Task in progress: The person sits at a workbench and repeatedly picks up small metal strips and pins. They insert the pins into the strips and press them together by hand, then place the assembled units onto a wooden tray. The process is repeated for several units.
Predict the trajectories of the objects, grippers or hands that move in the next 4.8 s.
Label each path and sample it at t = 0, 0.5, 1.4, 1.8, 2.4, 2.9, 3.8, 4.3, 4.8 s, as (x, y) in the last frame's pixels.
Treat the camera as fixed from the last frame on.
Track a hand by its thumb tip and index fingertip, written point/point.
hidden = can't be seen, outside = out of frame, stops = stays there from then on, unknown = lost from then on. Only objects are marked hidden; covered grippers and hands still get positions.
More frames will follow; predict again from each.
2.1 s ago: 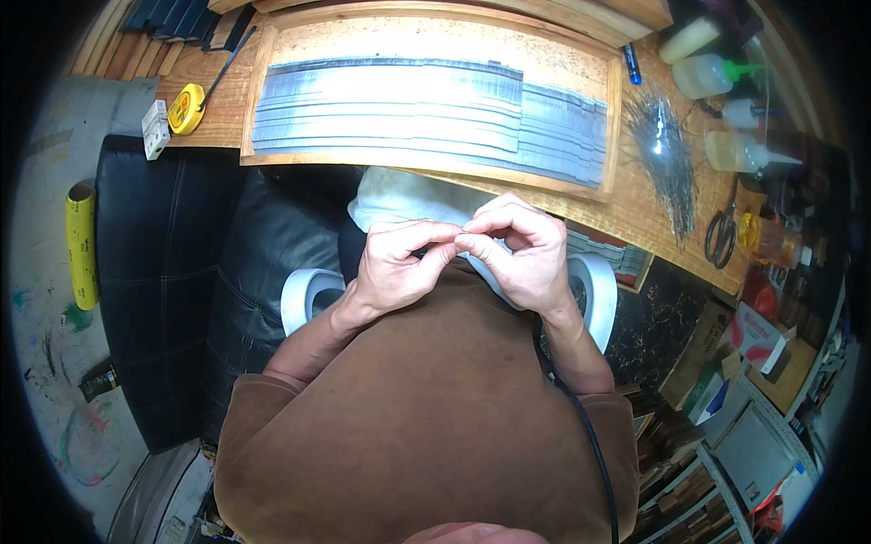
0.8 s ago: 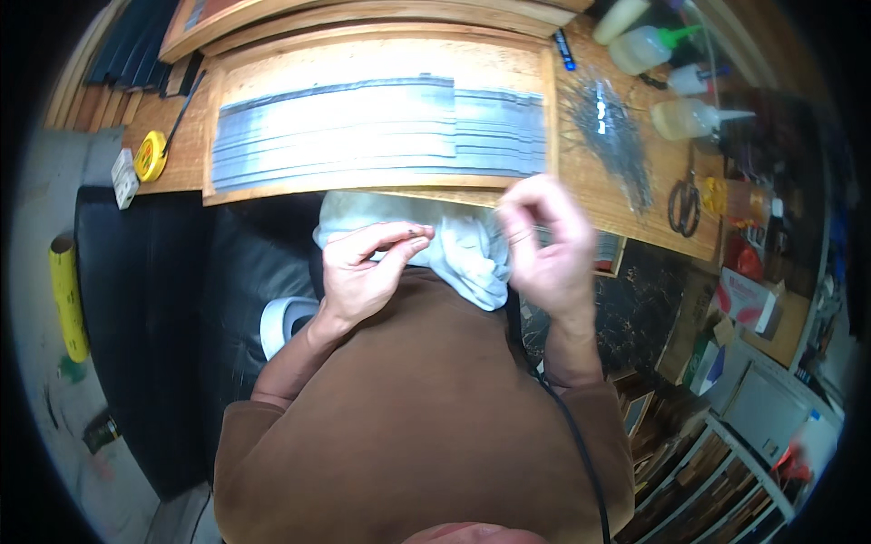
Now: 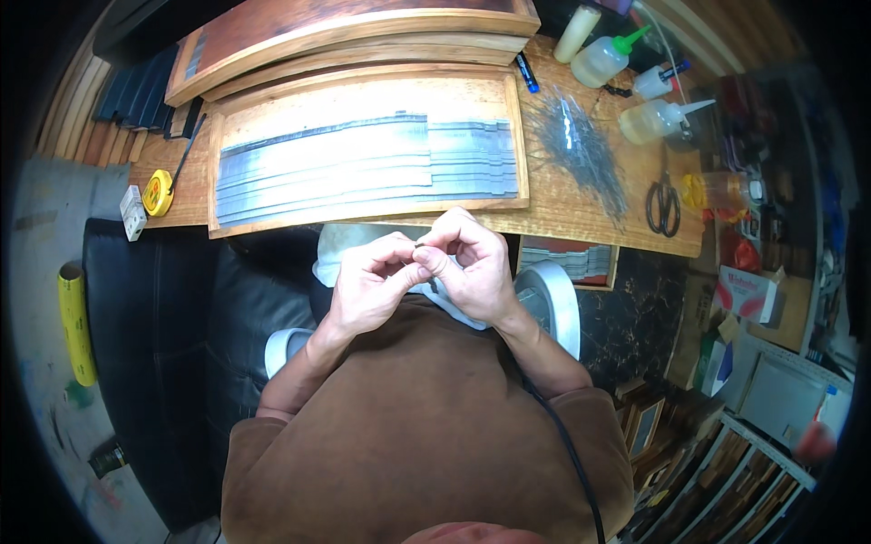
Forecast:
narrow bundle of thin metal strips: (426, 265) (413, 256) (425, 271) (427, 277) (429, 261) (419, 296) (405, 287) (282, 149) (206, 52)
left hand: (427, 267)/(430, 258) (418, 257)/(416, 247) (413, 232)/(427, 242) (430, 259)/(431, 249) (431, 259)/(435, 255) (428, 289)/(435, 283) (417, 284)/(426, 275) (234, 150)/(205, 125) (220, 83)/(198, 61)
right hand: (415, 255)/(426, 248) (424, 302)/(431, 289) (431, 304)/(450, 301) (430, 309)/(450, 308) (429, 286)/(444, 283) (422, 265)/(420, 266) (414, 268)/(413, 252) (326, 24)/(324, 24) (210, 31)/(219, 30)

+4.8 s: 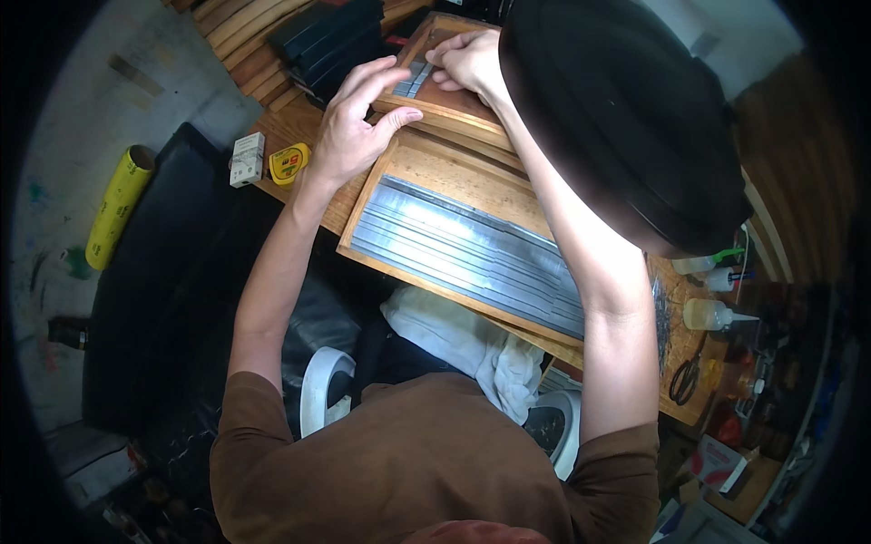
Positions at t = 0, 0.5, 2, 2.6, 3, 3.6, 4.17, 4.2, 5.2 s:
wide bundle of thin metal strips: hidden hidden (550, 286) (521, 271) (461, 328) (464, 345) (468, 339) (471, 341) (494, 367)
single thin metal pin: hidden hidden hidden (549, 277) (544, 280) (546, 282) (550, 332) (543, 332) hidden
left hand: (417, 116)/(405, 77) (411, 115)/(396, 86) (536, 323)/(542, 312) (526, 273)/(530, 251) (464, 319)/(468, 299) (466, 338)/(471, 327) (468, 331)/(476, 318) (473, 331)/(481, 319) (507, 363)/(507, 356)
right hand: (425, 54)/(430, 57) (431, 57)/(424, 63) (554, 256)/(553, 255) (575, 274)/(569, 273) (528, 288)/(542, 295) (534, 288)/(537, 301) (542, 336)/(544, 343) (533, 349)/(536, 356) (486, 406)/(486, 393)

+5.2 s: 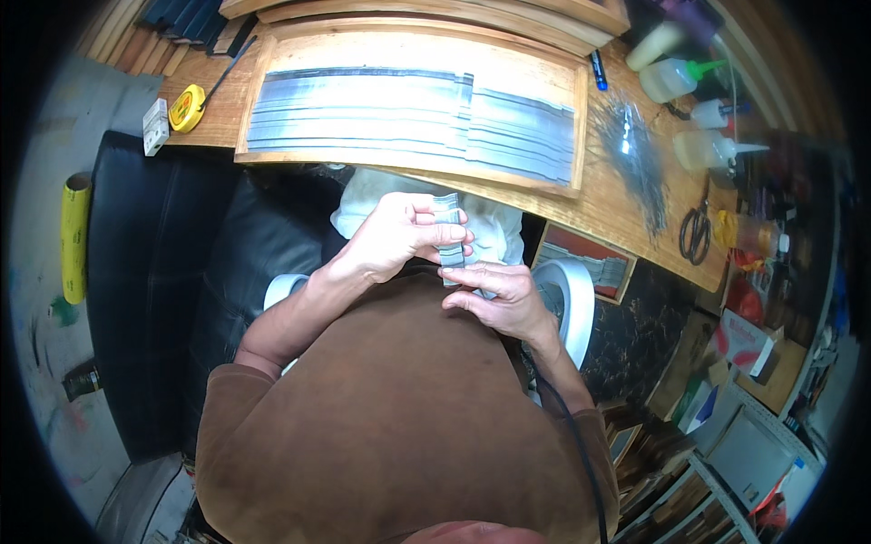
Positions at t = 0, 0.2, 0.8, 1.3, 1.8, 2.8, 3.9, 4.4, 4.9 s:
wide bundle of thin metal strips: (449, 239) (464, 242) (455, 240) (452, 254) (455, 265) (438, 267) hidden (444, 250) (440, 245)
left hand: (461, 229)/(462, 224) (474, 240)/(478, 233) (469, 234)/(472, 232) (466, 251)/(477, 224) (470, 257)/(478, 247) (445, 251)/(453, 248) (450, 250)/(454, 246) (448, 264)/(449, 259) (449, 251)/(454, 245)
right hand: (453, 291)/(447, 273) (451, 295)/(451, 279) (477, 265)/(481, 245) (605, 240)/(557, 219) (603, 233)/(550, 215) (425, 306)/(435, 217) (458, 235)/(461, 214) (451, 227)/(449, 220) (464, 220)/(471, 195)

